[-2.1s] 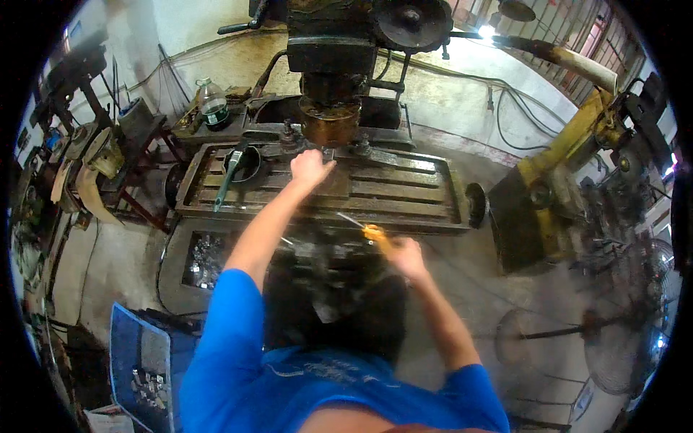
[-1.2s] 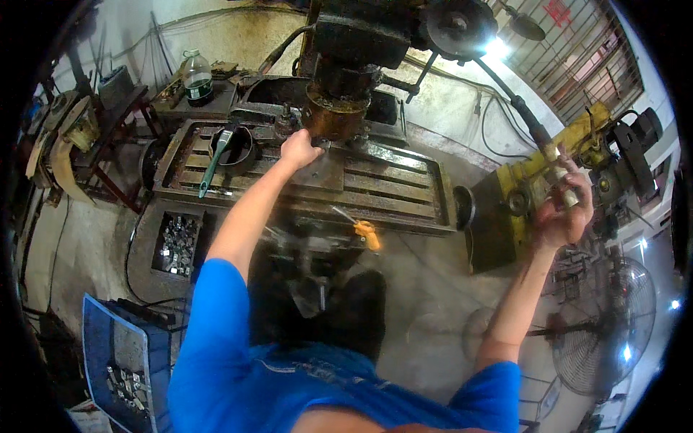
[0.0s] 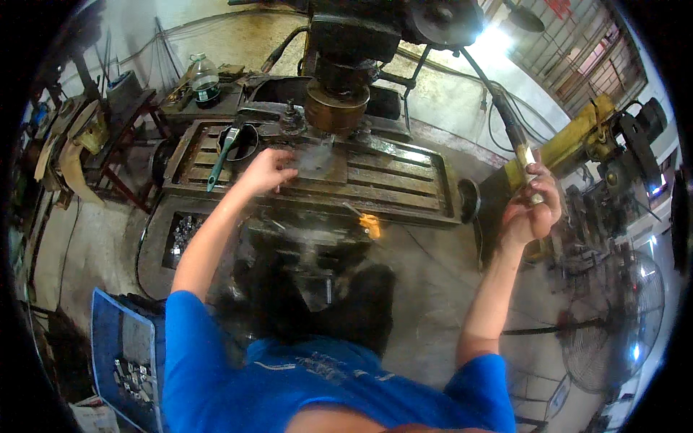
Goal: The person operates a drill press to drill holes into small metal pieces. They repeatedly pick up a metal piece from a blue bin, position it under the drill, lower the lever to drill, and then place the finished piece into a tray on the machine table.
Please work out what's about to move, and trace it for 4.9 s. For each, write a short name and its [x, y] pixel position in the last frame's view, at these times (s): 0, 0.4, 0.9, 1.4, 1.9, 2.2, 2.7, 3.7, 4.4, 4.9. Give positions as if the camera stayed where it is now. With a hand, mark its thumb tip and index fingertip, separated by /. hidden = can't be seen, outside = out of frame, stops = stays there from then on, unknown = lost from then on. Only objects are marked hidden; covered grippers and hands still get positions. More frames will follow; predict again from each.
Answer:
yellow air blow gun: [369, 224] [369, 224] [369, 224] [369, 224] [369, 224] [369, 224] [369, 224] [433, 206] [353, 179] [332, 253]
drill press feed lever with taped handle: [513, 130] [503, 132] [501, 128] [514, 119] [531, 117] [550, 96] [569, 54] stops
small metal block: hidden hidden hidden hidden hidden hidden hidden hidden [139, 350] [179, 271]
left hand: [294, 174]/[294, 160] [269, 213]/[271, 198] [230, 227]/[233, 209] [130, 332]/[121, 327] [148, 346]/[145, 346] [147, 349]/[146, 348] [151, 343]/[151, 344] [155, 353]/[152, 350] [145, 348]/[141, 344] [186, 270]/[180, 257]
right hand: [537, 203]/[531, 182] [529, 212]/[518, 192] [525, 209]/[517, 190] [548, 202]/[536, 179] [576, 184]/[562, 154] [609, 137]/[600, 115] [623, 61]/[615, 41] [411, 225]/[409, 211] [368, 205]/[376, 199] [360, 270]/[361, 266]

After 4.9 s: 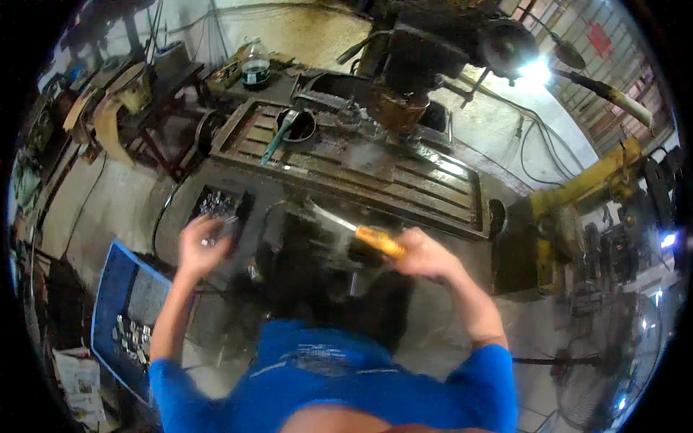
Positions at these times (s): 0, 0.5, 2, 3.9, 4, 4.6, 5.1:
yellow air blow gun: [376, 239] [406, 241] [407, 223] stops
drill press feed lever with taped handle: [602, 90] [602, 90] [605, 85] [559, 151] [556, 151] [551, 154] [540, 155]
green-handled brush: [279, 134] [279, 134] [279, 134] [322, 145] [325, 147] [353, 139] [360, 151]
small metal block: [217, 234] [353, 185] [374, 139] stops
left hand: [220, 237]/[216, 222] [349, 190]/[344, 180] [372, 148]/[361, 134] [298, 154]/[297, 149] [310, 155]/[310, 151] [346, 145]/[344, 140] [343, 160]/[342, 156]
right hand: [397, 261]/[396, 258] [420, 265]/[421, 264] [655, 128]/[645, 89] [571, 209]/[575, 203] [569, 211]/[573, 206] [560, 215]/[562, 213] [547, 216]/[548, 217]

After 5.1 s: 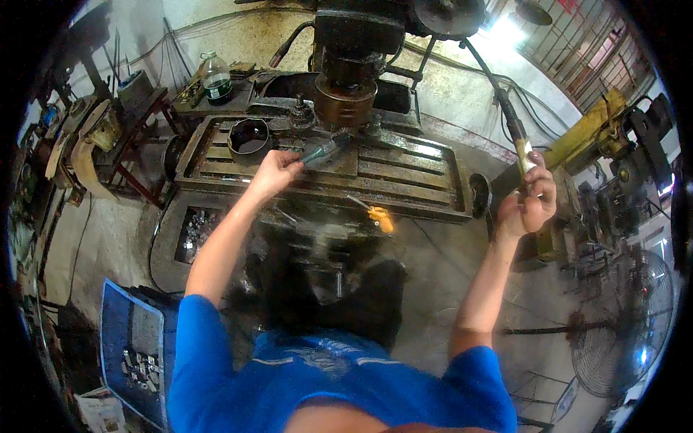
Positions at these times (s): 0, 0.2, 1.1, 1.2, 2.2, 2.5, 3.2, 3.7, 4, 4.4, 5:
yellow air blow gun: [380, 218] [380, 218] [380, 218] [380, 218] [380, 218] [380, 218] [382, 225] [324, 298] [361, 184] [361, 207] [292, 257]
drill press feed lever with taped handle: [513, 123] [509, 125] [524, 115] [534, 118] hidden hidden [573, 32] stops
green-handled brush: [319, 150] [320, 155] [232, 148] stops
small metal block: hidden hidden hidden hidden hidden hidden hidden hidden hidden [130, 329] [236, 220]
left hand: [302, 164]/[302, 159] [297, 172]/[295, 163] [203, 174]/[193, 154] [165, 207]/[156, 194] [142, 329]/[140, 330] [146, 346]/[144, 346] [155, 352]/[146, 351] [155, 354]/[147, 351] [157, 356]/[147, 347] [127, 327]/[128, 324] [220, 215]/[230, 211]
right hand: [529, 192]/[531, 193] [523, 193]/[524, 196] [545, 189]/[547, 184] [554, 186]/[554, 182] unknown

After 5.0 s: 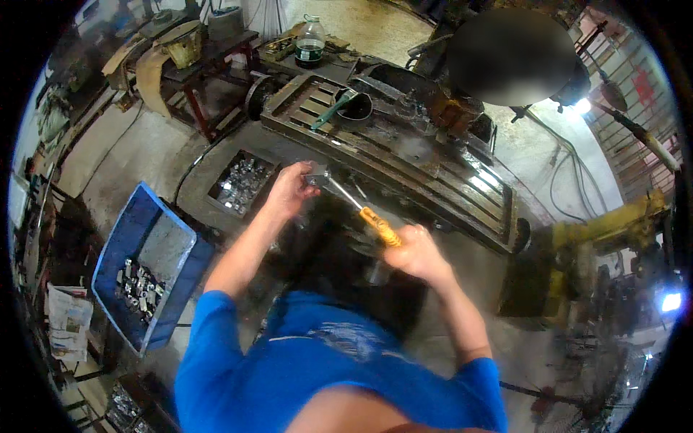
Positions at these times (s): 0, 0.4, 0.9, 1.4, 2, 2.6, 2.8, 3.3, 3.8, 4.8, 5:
yellow air blow gun: [378, 225] [388, 232] [409, 235] [430, 252] [449, 215] [445, 210] [436, 220] [441, 223] stops
drill press feed lever with taped handle: [639, 132] [639, 132] [639, 132] [639, 132] [639, 132] [639, 132] [639, 132] [639, 132] [608, 167] [596, 177] [595, 176]
small metal block: [317, 174] [338, 175] [362, 173] [407, 146] [411, 144] [426, 139] stops
left hand: [304, 163]/[313, 163] [330, 166]/[336, 166] [355, 162]/[358, 163] [398, 153]/[405, 148] [409, 155]/[398, 142] [432, 152]/[412, 144] [432, 148]/[413, 138] [420, 142]/[409, 129] [424, 144]/[410, 130] [421, 143]/[410, 131] [419, 141]/[412, 130]
right hand: [391, 255]/[397, 250] [405, 253]/[409, 251] [416, 259]/[418, 257] [430, 275]/[429, 272] [449, 240]/[452, 241] [444, 223]/[440, 217] [441, 231]/[439, 227] [611, 196]/[619, 174] [623, 239]/[620, 224] [594, 237]/[596, 237] [590, 240]/[592, 238]

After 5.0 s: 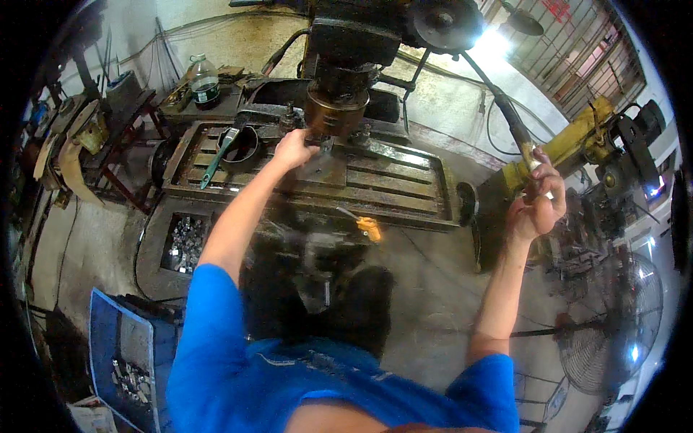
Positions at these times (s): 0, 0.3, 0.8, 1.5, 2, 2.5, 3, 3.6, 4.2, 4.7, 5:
yellow air blow gun: [368, 227] [368, 227] [368, 227] [368, 227] [368, 227] [368, 227] [368, 227] [392, 220] [275, 268] [310, 245] [346, 181]
drill press feed lever with taped handle: [516, 127] [519, 150] [518, 129] [520, 126] [527, 125] [537, 105] [572, 69] stops
small metal block: hidden hidden hidden hidden [105, 333] [153, 239] [187, 226] [211, 231] [219, 236] [221, 237] [234, 234]
left hand: [317, 151]/[308, 143] [251, 201]/[253, 183] [126, 347]/[120, 342] [152, 376]/[144, 373] [102, 328]/[105, 328] [148, 232]/[152, 230] [176, 218]/[180, 217] [204, 220]/[203, 225] [213, 225]/[211, 230] [215, 231]/[218, 227] [224, 226]/[229, 222]
right hand: [537, 196]/[539, 192] [527, 187]/[526, 185] [535, 186]/[535, 174] [539, 174]/[542, 164] [557, 178]/[553, 172] [588, 155]/[578, 154] [544, 187]/[542, 167] [388, 238]/[385, 233] [299, 285]/[308, 274] [327, 270]/[339, 263] [356, 203]/[366, 199]

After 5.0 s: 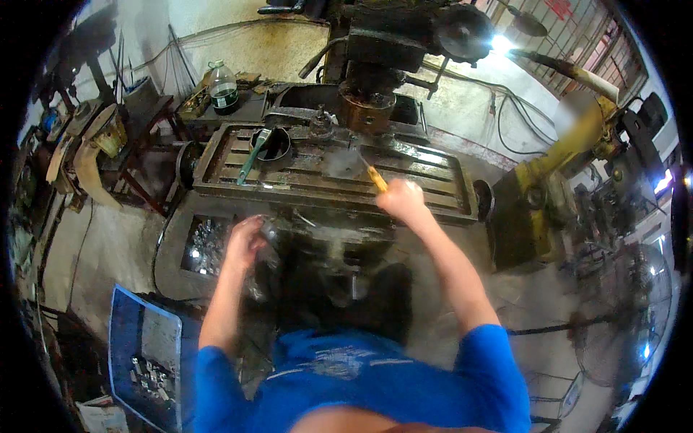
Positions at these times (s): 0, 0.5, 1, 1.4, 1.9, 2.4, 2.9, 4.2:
yellow air blow gun: [376, 179] [385, 173] [413, 198] [402, 197] [400, 212] [396, 221] stops
drill press feed lever with taped handle: [572, 71] [572, 71] [572, 71] [572, 71] [572, 71] [572, 71] [548, 112] [532, 122]
small metal block: [267, 229] [308, 206] [348, 161] [346, 154] [355, 143] [352, 141] [354, 144] [357, 145]
left hand: [258, 222]/[263, 217] [301, 197]/[304, 190] [350, 157]/[345, 153] [347, 165]/[333, 161] [357, 153]/[340, 153] [348, 151]/[337, 142] [349, 150]/[338, 139] [247, 166]/[245, 150]
right hand: [385, 199]/[393, 195] [392, 198]/[397, 196] [419, 221]/[423, 221] [410, 218]/[413, 225] [399, 227]/[396, 223] [513, 174]/[509, 156] [592, 165]/[579, 131] [562, 177]/[555, 154]

